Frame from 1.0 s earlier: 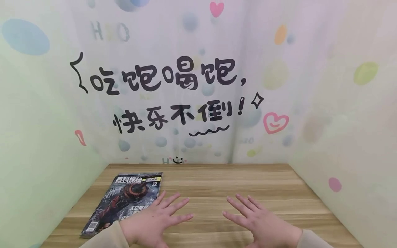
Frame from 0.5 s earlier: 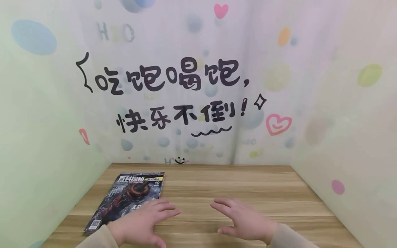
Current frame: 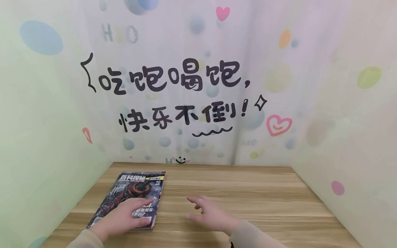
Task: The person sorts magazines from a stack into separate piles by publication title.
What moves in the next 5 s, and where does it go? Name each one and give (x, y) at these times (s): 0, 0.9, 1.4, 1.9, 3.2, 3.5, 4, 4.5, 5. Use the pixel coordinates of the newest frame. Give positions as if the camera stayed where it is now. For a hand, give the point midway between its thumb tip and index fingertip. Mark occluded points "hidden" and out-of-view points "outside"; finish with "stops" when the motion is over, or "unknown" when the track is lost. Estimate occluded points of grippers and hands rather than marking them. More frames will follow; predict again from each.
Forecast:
dark blue science magazine: (132, 198) (132, 198) (133, 198) (134, 198) (164, 199) (173, 199) (188, 200) (199, 202) (206, 204)
left hand: (151, 209) (105, 195) (104, 202) (108, 201) (142, 206) (149, 208) (163, 209) (174, 211) (181, 212)
right hand: (185, 207) (161, 199) (157, 203) (152, 208) (189, 207) (198, 207) (213, 208) (225, 211) (232, 213)

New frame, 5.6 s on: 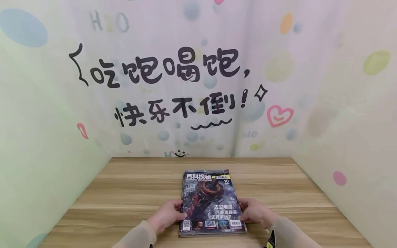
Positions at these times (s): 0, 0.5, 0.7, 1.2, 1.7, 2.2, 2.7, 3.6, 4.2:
right hand: (237, 210) (237, 209) (236, 207) (233, 207) (235, 208) (235, 207) (233, 206) (234, 205) (230, 203)

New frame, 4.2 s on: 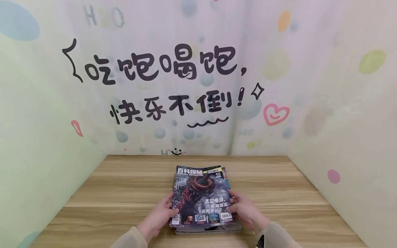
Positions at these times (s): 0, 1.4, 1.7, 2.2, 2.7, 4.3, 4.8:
dark blue science magazine: (200, 194) (162, 185) (154, 186) (146, 185) (144, 187) stops
left hand: (175, 202) (136, 193) (129, 193) (121, 192) (119, 192) (117, 195) (117, 196)
right hand: (226, 201) (186, 187) (179, 188) (169, 188) (166, 190) (163, 196) (163, 197)

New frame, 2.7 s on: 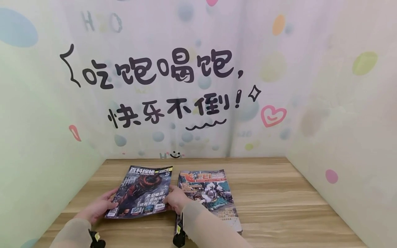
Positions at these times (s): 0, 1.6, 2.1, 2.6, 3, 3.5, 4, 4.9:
left hand: (118, 196) (116, 199) (115, 200) (115, 195) (123, 190) (153, 194) (174, 200) (179, 207)
right hand: (166, 193) (162, 199) (162, 200) (163, 200) (172, 192) (191, 190) (207, 193) (225, 202)

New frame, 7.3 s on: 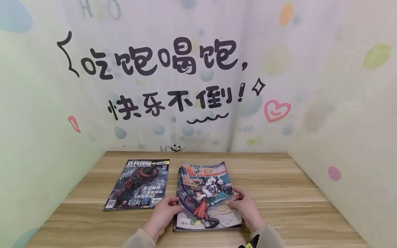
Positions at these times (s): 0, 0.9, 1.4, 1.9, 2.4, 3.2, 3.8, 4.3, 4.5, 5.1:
colorful comic magazine with orange title: (207, 193) (205, 194) (205, 194) (205, 193) (206, 191) (222, 189) (241, 186) (254, 186) (258, 187) (264, 188)
left hand: (181, 203) (179, 199) (180, 202) (180, 202) (180, 200) (196, 195) (216, 192) (230, 192) (234, 193) (241, 194)
right hand: (230, 196) (229, 197) (229, 198) (230, 197) (231, 196) (246, 192) (266, 190) (277, 190) (278, 190) (285, 192)

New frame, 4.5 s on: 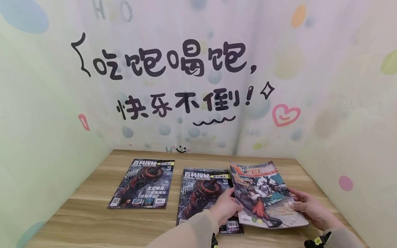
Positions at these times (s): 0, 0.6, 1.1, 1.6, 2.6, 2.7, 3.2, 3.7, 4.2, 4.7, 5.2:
colorful comic magazine with orange title: (264, 193) (270, 195) (271, 194) stops
left hand: (238, 198) (246, 200) (249, 202) (253, 201) (243, 194) (240, 193) (220, 189) (199, 188) (187, 194) (183, 198) (182, 202)
right hand: (286, 198) (293, 200) (297, 199) unknown

